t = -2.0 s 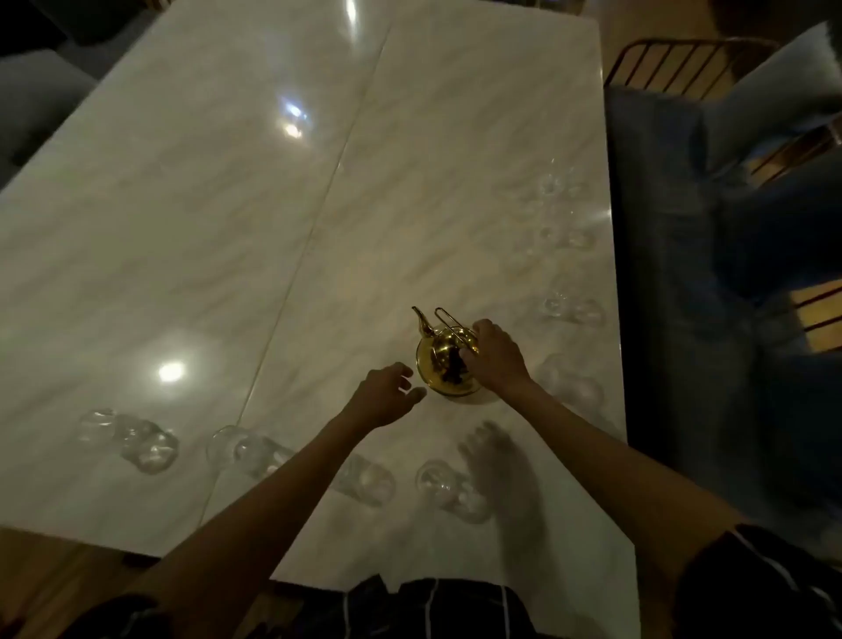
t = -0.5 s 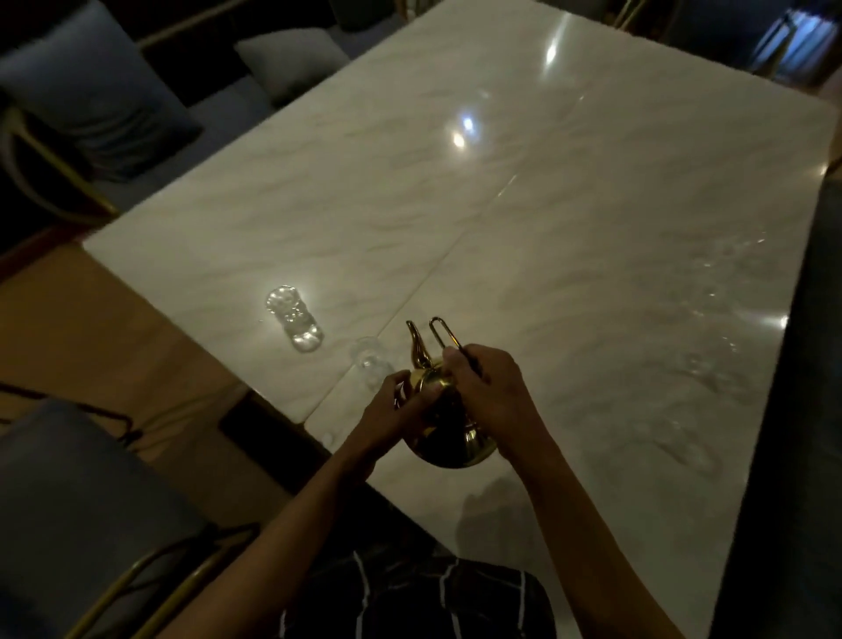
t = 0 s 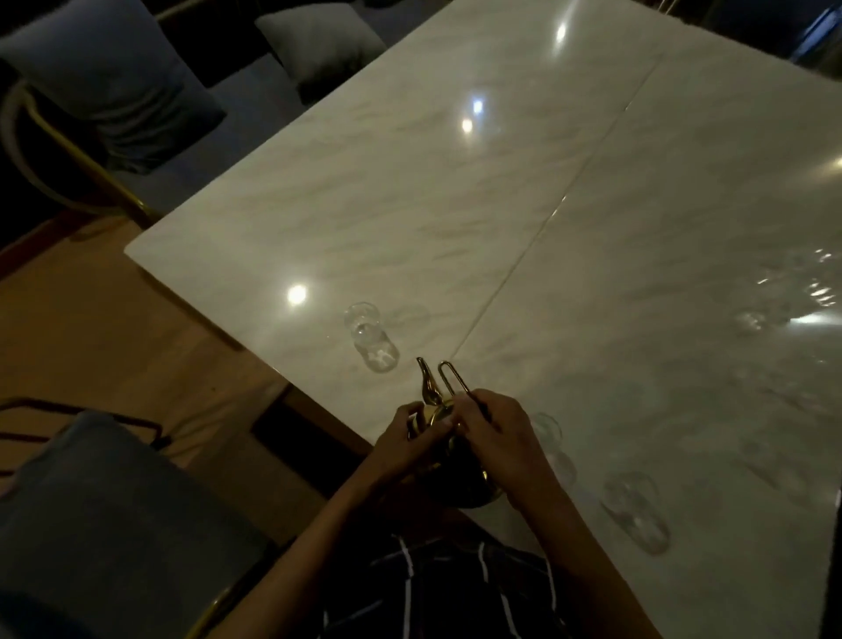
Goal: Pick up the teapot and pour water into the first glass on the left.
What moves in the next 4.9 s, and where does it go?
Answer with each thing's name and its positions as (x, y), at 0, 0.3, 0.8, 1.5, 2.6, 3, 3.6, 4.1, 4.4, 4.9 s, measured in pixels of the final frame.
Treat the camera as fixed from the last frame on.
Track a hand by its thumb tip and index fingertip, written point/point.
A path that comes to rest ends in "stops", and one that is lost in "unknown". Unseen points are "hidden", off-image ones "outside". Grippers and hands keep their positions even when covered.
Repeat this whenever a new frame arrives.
gold metal teapot: (455, 455) (383, 402) (370, 378) (369, 376) (371, 387) (373, 382) (375, 382) (373, 381) stops
left hand: (450, 419)/(428, 403) (392, 371)/(383, 362) (377, 350)/(381, 352) (377, 346)/(375, 352) (375, 348)/(380, 354) (377, 343)/(383, 351) (378, 343)/(384, 350) (376, 342)/(381, 350) (375, 337)/(383, 347) (375, 339)/(372, 348)
right hand: (460, 392)/(449, 417) (396, 342)/(381, 361) (367, 310)/(361, 338) (358, 296)/(349, 323) (352, 298)/(347, 330) (354, 293)/(346, 324) stops

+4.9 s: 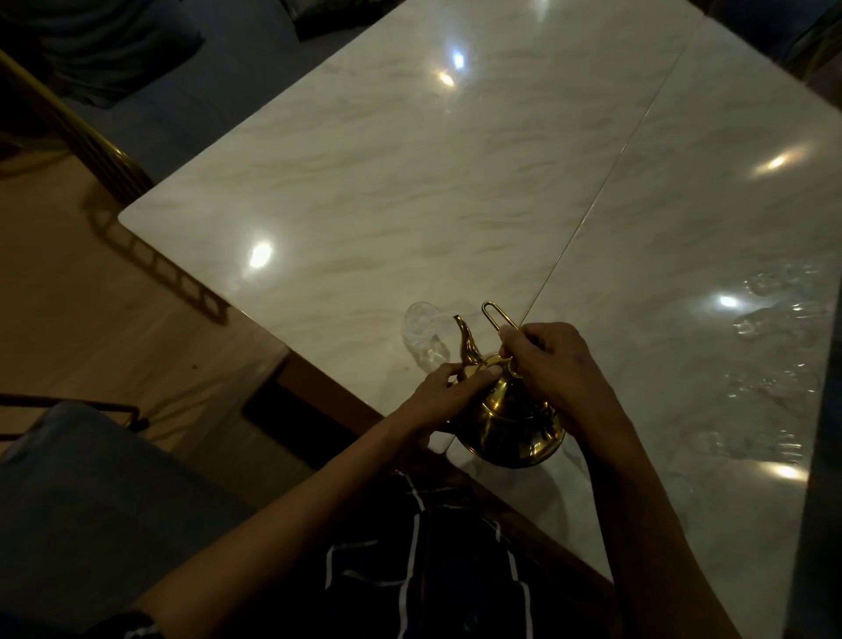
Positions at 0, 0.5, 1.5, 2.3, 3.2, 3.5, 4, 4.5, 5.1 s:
gold metal teapot: (507, 411) (506, 412) (466, 390) (580, 488) (614, 498) (624, 502) (640, 511) stops
left hand: (493, 364)/(481, 370) (493, 364)/(479, 368) (476, 355)/(467, 352) (581, 456)/(570, 444) (605, 450)/(594, 454) (623, 453)/(595, 453) (637, 459)/(594, 457) (626, 460)/(599, 458) (635, 459)/(588, 452)
right hand: (506, 322)/(498, 357) (504, 324)/(497, 358) (487, 330)/(471, 349) (620, 429)/(600, 456) (634, 418)/(620, 448) (646, 420)/(633, 451) (664, 426)/(654, 460) stops

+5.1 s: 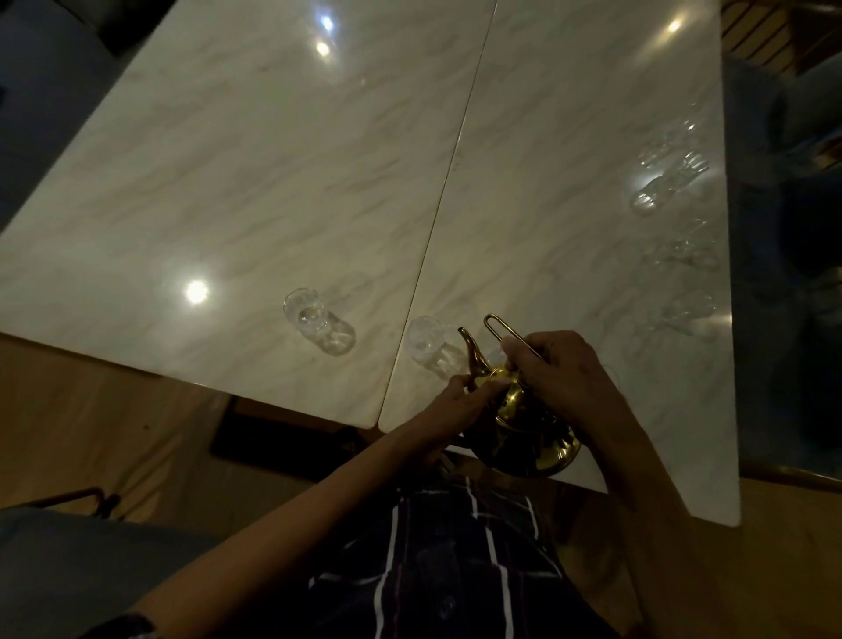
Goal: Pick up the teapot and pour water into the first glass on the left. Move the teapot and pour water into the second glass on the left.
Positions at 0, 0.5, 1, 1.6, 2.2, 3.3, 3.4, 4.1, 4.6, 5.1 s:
gold metal teapot: (521, 420) (521, 423) (521, 425) (521, 428) (520, 425) (516, 420) (510, 419) (550, 441) (616, 457) (626, 460)
left hand: (507, 372)/(485, 379) (512, 374)/(490, 382) (512, 373)/(499, 383) (509, 380)/(501, 396) (512, 372)/(490, 380) (507, 370)/(483, 375) (500, 375)/(481, 376) (552, 401)/(525, 402) (597, 416)/(602, 431) (604, 411)/(599, 425)
right hand: (506, 332)/(508, 371) (507, 333)/(508, 372) (505, 336)/(509, 375) (505, 336)/(506, 375) (504, 333)/(504, 372) (499, 332)/(501, 369) (500, 334)/(502, 373) (571, 372)/(564, 408) (625, 375)/(621, 412) (631, 374)/(626, 406)

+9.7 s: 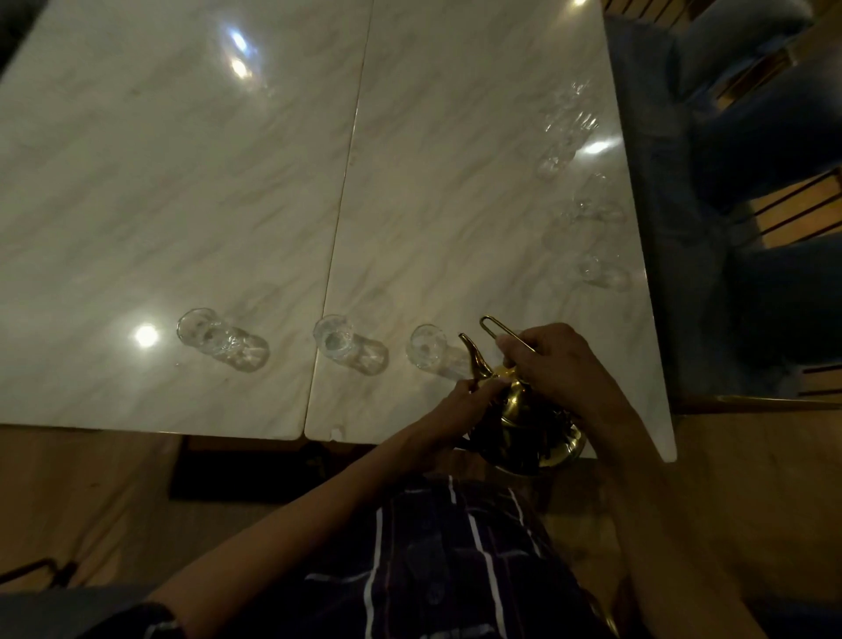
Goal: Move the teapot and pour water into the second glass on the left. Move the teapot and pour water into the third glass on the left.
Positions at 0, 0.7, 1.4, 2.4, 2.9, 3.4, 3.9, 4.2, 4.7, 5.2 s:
gold metal teapot: (522, 419) (503, 417) (581, 442) (595, 442) (601, 441) (606, 441) (610, 440) (614, 439) stops
left hand: (502, 375)/(512, 395) (496, 374)/(478, 378) (573, 401)/(552, 396) (591, 397)/(581, 418) (589, 397)/(587, 418) (599, 392)/(592, 417) (606, 390)/(594, 414) (605, 387)/(598, 410) (608, 387)/(603, 408) (612, 388)/(606, 412)
right hand: (501, 331)/(500, 365) (496, 343)/(506, 379) (601, 369)/(592, 402) (617, 351)/(603, 377) (620, 351)/(608, 377) (624, 347)/(611, 374) (627, 344)/(615, 370) stops

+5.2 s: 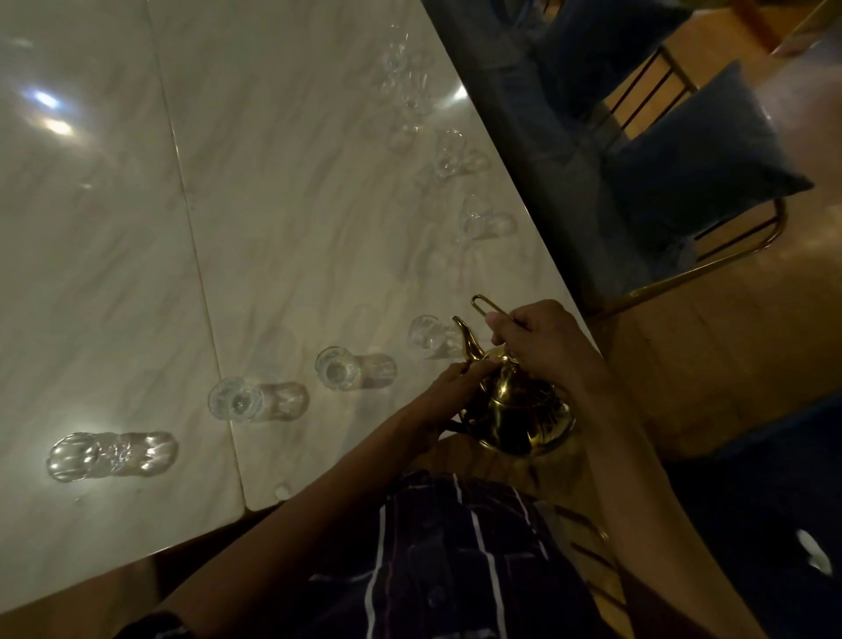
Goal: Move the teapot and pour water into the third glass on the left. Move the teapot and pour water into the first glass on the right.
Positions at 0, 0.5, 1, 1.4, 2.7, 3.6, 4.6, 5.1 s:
gold metal teapot: (516, 403) (517, 405) (520, 403) (518, 403) (512, 409) (452, 402) (542, 336) (595, 289)
left hand: (498, 353)/(506, 375) (497, 357)/(506, 376) (503, 354)/(509, 375) (501, 353)/(507, 374) (496, 359)/(504, 382) (462, 365)/(452, 364) (525, 306)/(507, 305) (578, 265)/(533, 276)
right hand: (490, 309)/(490, 339) (489, 310)/(490, 341) (492, 308)/(492, 337) (489, 307)/(490, 338) (484, 312)/(486, 343) (464, 338)/(464, 372) (548, 274)/(553, 299) (598, 225)/(596, 250)

